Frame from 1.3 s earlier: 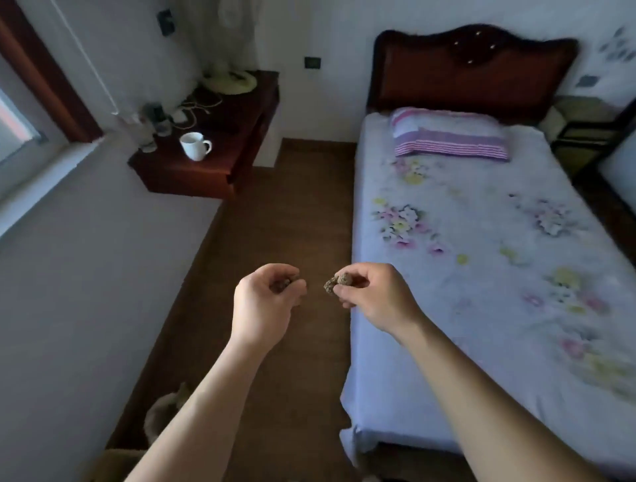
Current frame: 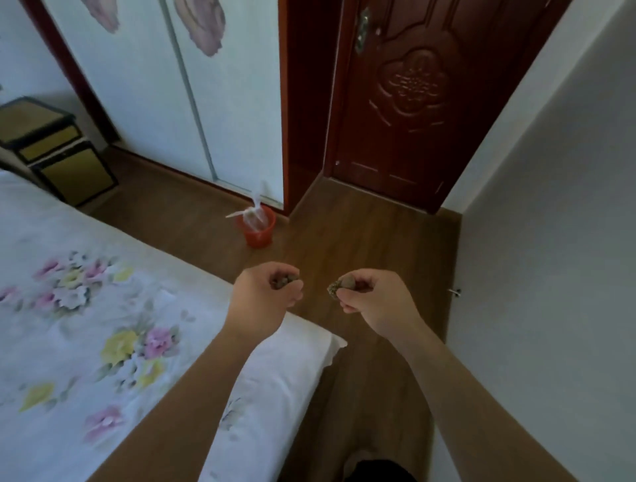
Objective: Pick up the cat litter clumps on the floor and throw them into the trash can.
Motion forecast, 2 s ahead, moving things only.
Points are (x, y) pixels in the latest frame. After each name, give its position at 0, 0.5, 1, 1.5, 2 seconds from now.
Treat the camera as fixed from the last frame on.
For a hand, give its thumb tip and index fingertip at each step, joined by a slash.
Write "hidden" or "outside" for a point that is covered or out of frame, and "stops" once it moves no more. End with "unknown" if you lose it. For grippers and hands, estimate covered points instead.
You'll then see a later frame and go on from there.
gray cat litter clump: (284, 281) (332, 179) (285, 134) (255, 133) (244, 188)
gray cat litter clump: (342, 285) (371, 173) (312, 127) (270, 126) (256, 184)
left hand: (299, 283)/(300, 276) (342, 179)/(340, 174) (293, 133)/(291, 129) (261, 131)/(257, 128) (249, 186)/(245, 185)
right hand: (337, 290)/(334, 282) (370, 178)/(366, 173) (311, 130)/(307, 126) (270, 127)/(266, 128) (257, 186)/(256, 186)

